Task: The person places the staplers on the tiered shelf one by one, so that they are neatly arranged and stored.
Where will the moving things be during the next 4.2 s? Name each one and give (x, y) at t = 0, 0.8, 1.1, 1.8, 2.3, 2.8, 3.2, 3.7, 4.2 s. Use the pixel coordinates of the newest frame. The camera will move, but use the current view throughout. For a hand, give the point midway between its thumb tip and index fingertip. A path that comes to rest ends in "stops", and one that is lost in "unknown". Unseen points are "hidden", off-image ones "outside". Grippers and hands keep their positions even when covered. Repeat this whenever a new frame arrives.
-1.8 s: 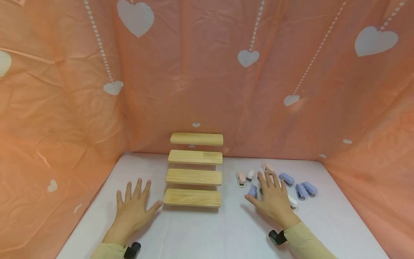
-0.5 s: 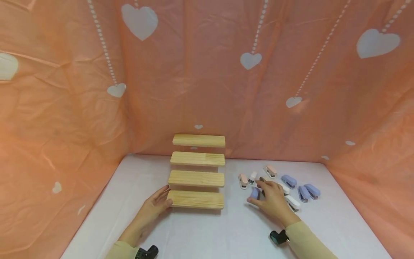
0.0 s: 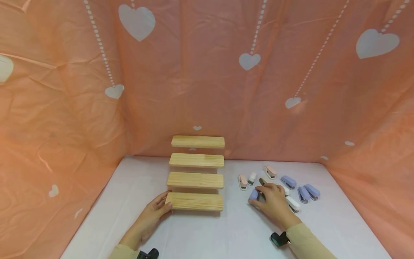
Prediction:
lavender mini stapler: (254, 195) (243, 174) (230, 158) (190, 138) (181, 139) stops
right hand: (251, 195) (238, 173) (226, 157) (186, 136) (176, 137) (181, 136) (216, 142) (234, 161) (235, 173)

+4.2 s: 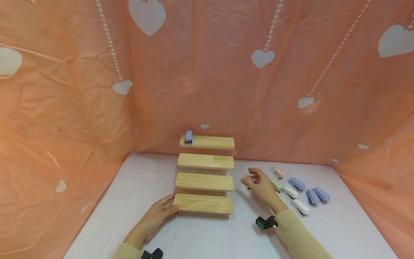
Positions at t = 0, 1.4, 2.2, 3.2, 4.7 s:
pink mini stapler: hidden (248, 181) (246, 184) (249, 175) (211, 136)
right hand: (242, 174) (243, 178) (241, 182) (244, 175) (206, 135)

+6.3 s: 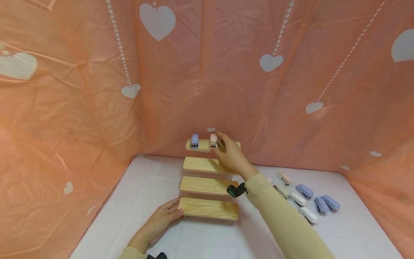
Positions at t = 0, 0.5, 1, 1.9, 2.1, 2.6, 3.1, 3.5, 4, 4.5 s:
white mini stapler: hidden (266, 184) (266, 184) (266, 184) (268, 181) (268, 181) (265, 178) (260, 169) (253, 156) (241, 145)
right hand: (211, 141) (245, 154) (262, 166) (263, 176) (263, 178) (263, 180) (260, 176) (255, 168) (249, 155) (238, 143)

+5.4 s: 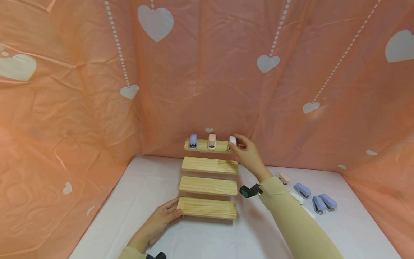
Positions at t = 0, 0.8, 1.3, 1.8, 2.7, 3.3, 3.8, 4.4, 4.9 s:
right hand: (228, 139) (234, 143) (244, 159) (259, 179) (277, 198) (275, 200) (277, 205) stops

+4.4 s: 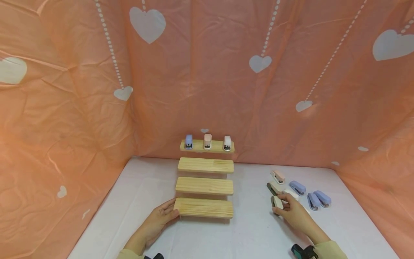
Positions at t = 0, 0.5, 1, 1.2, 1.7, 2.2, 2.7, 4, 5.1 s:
cream and olive mini stapler: (277, 204) (276, 205) (271, 204) (267, 199) (250, 180) (224, 167) (201, 163) (185, 160) (185, 160)
right hand: (272, 203) (272, 206) (267, 204) (263, 199) (247, 182) (221, 169) (197, 164) (182, 160) (183, 160)

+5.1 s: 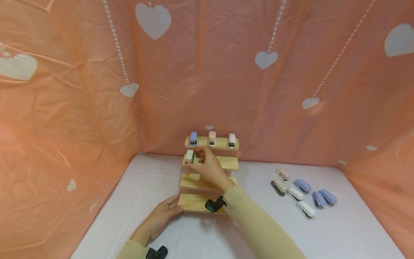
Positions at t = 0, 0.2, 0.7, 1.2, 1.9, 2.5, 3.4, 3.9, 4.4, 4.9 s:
cream and olive mini stapler: (279, 187) (279, 187) (279, 187) (279, 187) (279, 186) (278, 184) (278, 186) (273, 188) (271, 188) (268, 180)
right hand: (188, 157) (192, 163) (231, 179) (261, 181) (273, 182) (274, 181) (275, 187) (268, 187) (266, 188) (264, 180)

